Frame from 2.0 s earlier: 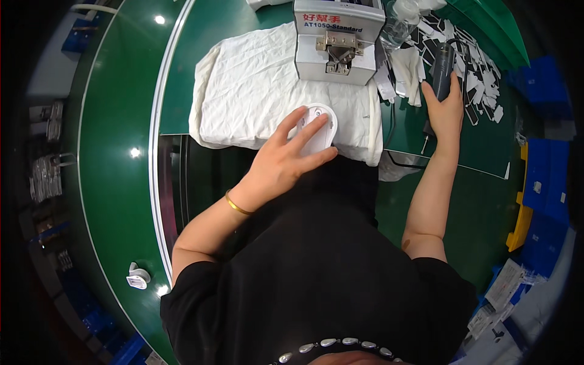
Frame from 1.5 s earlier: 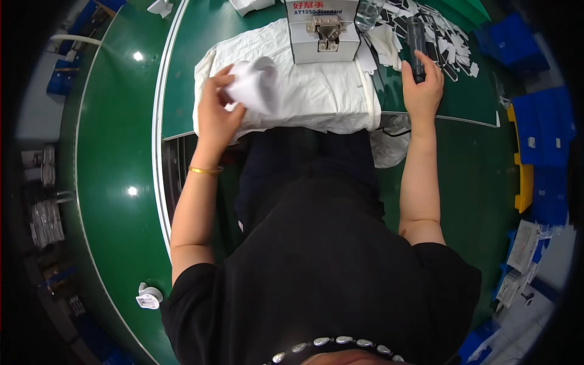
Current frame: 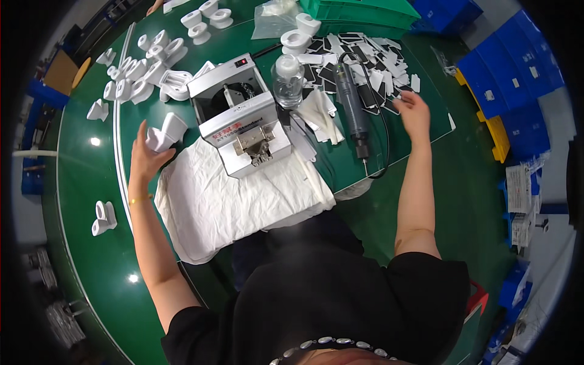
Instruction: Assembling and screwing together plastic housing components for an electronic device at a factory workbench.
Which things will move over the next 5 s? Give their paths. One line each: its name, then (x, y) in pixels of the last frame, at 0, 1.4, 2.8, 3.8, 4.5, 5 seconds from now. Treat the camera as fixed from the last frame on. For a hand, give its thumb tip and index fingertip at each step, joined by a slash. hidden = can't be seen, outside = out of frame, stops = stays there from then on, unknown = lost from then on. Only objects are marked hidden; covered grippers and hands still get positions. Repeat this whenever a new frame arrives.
black electric screwdriver: (352, 109) (352, 109) (352, 109) (359, 103) (217, 141) (246, 215)
white toilet-shaped plastic housing: (167, 133) (256, 208) (265, 212) (275, 210) (283, 215) (284, 213)
flat white battery cover: (399, 95) (261, 216) (275, 216) (280, 216) (287, 222) (288, 221)
left hand: (172, 157)/(149, 121) (277, 230)/(248, 176) (271, 220)/(260, 185) (295, 234)/(275, 201) (293, 232)/(286, 209) (293, 233)/(284, 208)
right hand: (395, 100)/(403, 93) (271, 202)/(255, 191) (270, 202)/(266, 155) (351, 106)/(356, 104) (202, 141)/(207, 61) (254, 204)/(240, 139)

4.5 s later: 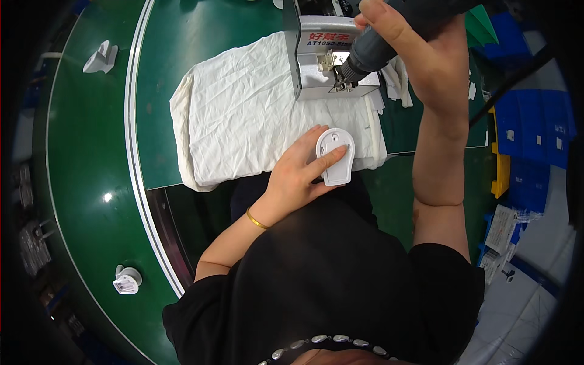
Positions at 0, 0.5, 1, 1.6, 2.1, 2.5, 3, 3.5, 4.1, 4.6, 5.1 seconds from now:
black electric screwdriver: (401, 27) (386, 138) (349, 149) (277, 149) (382, 108) (467, 105) (457, 95) (442, 96) (450, 90) (445, 101) (445, 101)
white toilet-shaped plastic housing: (335, 156) (337, 155) (337, 155) (336, 154) (360, 176) (274, 132) (254, 132) (91, 97) (97, 74) stops
flat white battery cover: (337, 165) (339, 165) (340, 167) (339, 164) (358, 184) hidden hidden hidden hidden hidden hidden
flat white battery cover: hidden hidden hidden hidden hidden hidden hidden hidden hidden (430, 54) (448, 54)
left hand: (335, 180)/(346, 150) (334, 181)/(346, 148) (337, 181)/(347, 150) (338, 180)/(346, 149) (338, 195)/(370, 173) (286, 148)/(272, 102) (224, 159)/(247, 124) (109, 99)/(99, 106) (166, 25)/(126, 19) outside (234, 21)/outside
right hand: (367, 16)/outside (422, 117)/(425, 44) (407, 140)/(419, 73) (369, 126)/(378, 54) (356, 146)/(364, 111) (450, 83)/(453, 83) (445, 78)/(442, 79) (437, 78)/(438, 77) (440, 82)/(459, 81) (430, 58)/(439, 59) (457, 64)/(459, 54)

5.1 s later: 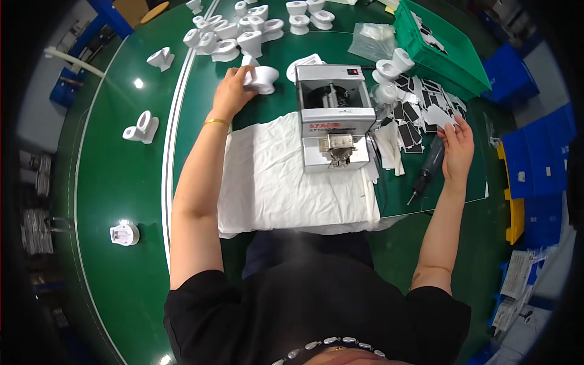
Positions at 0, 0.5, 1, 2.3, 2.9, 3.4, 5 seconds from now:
white toilet-shaped plastic housing: (260, 78) (245, 102) stops
white toilet-shaped plastic housing: (125, 235) (125, 235) (129, 228) (315, 216) (330, 221) stops
flat white battery cover: (438, 116) (434, 124) (424, 124) (316, 219) (330, 226) stops
left hand: (257, 96)/(252, 72) (214, 138)/(193, 102) (134, 245)/(121, 217) (304, 206)/(311, 178) (333, 245)/(319, 190) (336, 239)/(311, 189) (332, 237)/(316, 193)
right hand: (447, 124)/(449, 113) (446, 129)/(448, 122) (439, 126)/(440, 120) (323, 206)/(325, 175) (341, 203)/(337, 186) (409, 160)/(413, 156) (429, 149)/(438, 151)

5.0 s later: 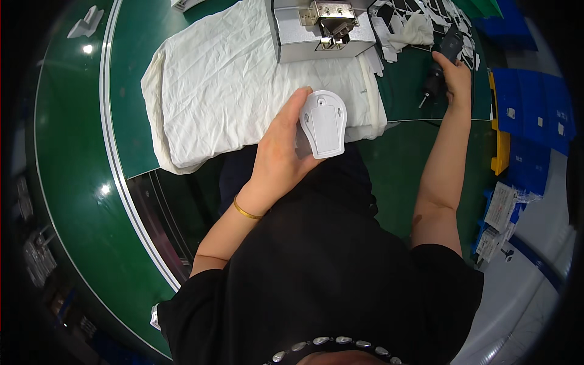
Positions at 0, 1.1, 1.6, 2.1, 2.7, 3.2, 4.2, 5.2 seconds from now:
black electric screwdriver: (442, 64) outside (445, 95) (419, 93) (425, 69) (434, 75) (413, 67) (447, 80)
white toilet-shaped plastic housing: (322, 124) (320, 124) (310, 125) (309, 125) (309, 127) (253, 128) hidden hidden
white toilet-shaped plastic housing: (155, 317) (155, 317) (155, 317) (155, 317) (155, 317) (155, 317) (135, 282) (315, 139)
left hand: (325, 149)/(299, 88) (319, 155)/(339, 120) (321, 157)/(337, 120) (322, 156)/(339, 120) (321, 158)/(338, 121) (287, 139)/(308, 125) (138, 290)/(122, 270) (336, 142)/(308, 67)

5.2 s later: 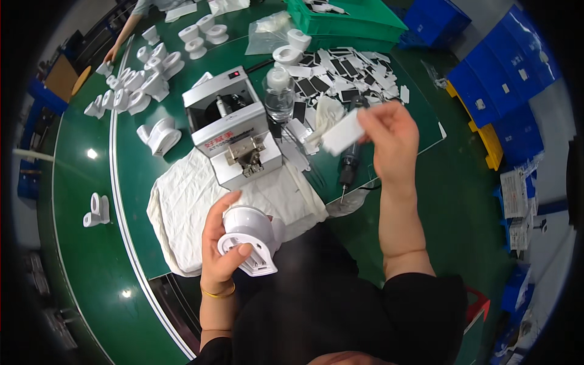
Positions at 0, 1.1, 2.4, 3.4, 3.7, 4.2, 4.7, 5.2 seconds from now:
black electric screwdriver: (350, 157) (350, 157) (363, 137) (230, 122) (259, 204) (252, 216) (246, 202) (251, 192)
white toilet-shaped plastic housing: (248, 242) (269, 225) (264, 217) (276, 224) stops
flat white battery cover: (343, 132) (274, 231) (271, 223) (283, 230) stops
left hand: (251, 243)/(237, 196) (240, 200)/(264, 186) (288, 243)/(268, 206) (290, 243)/(282, 216) stops
right hand: (361, 113)/(368, 113) (281, 214)/(273, 202) (352, 130)/(364, 123) (220, 117)/(228, 74) (252, 196)/(254, 129) (242, 214)/(241, 169) (236, 211)/(232, 168) (229, 205)/(227, 166)

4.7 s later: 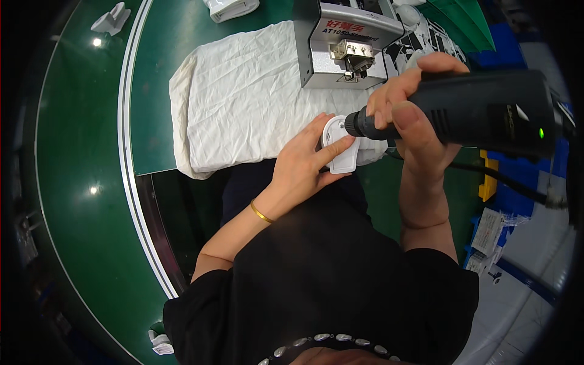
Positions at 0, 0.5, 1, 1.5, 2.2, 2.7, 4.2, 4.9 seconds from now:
black electric screwdriver: (452, 109) (460, 105) (456, 95) (434, 110) (438, 112) (438, 112) (438, 112) hidden
white toilet-shaped plastic housing: (340, 144) (341, 144) (340, 144) (328, 136) (85, 113) (95, 72) stops
white toilet-shaped plastic housing: (161, 339) (161, 339) (161, 339) (161, 339) (161, 339) (140, 312) (317, 135) (320, 139)
left hand: (341, 172)/(353, 140) (339, 171)/(355, 139) (339, 172)/(352, 140) (303, 161)/(325, 153) (107, 108)/(93, 120) (145, 303)/(126, 302) (334, 176)/(314, 109) (337, 183)/(313, 101)
right hand: (389, 108)/(411, 63) (377, 97)/(403, 56) (449, 74)/(451, 73) (435, 89)/(440, 87) (448, 93)/(459, 86) (347, 113)/(342, 93) (370, 118)/(374, 115) (425, 36)/(427, 32)

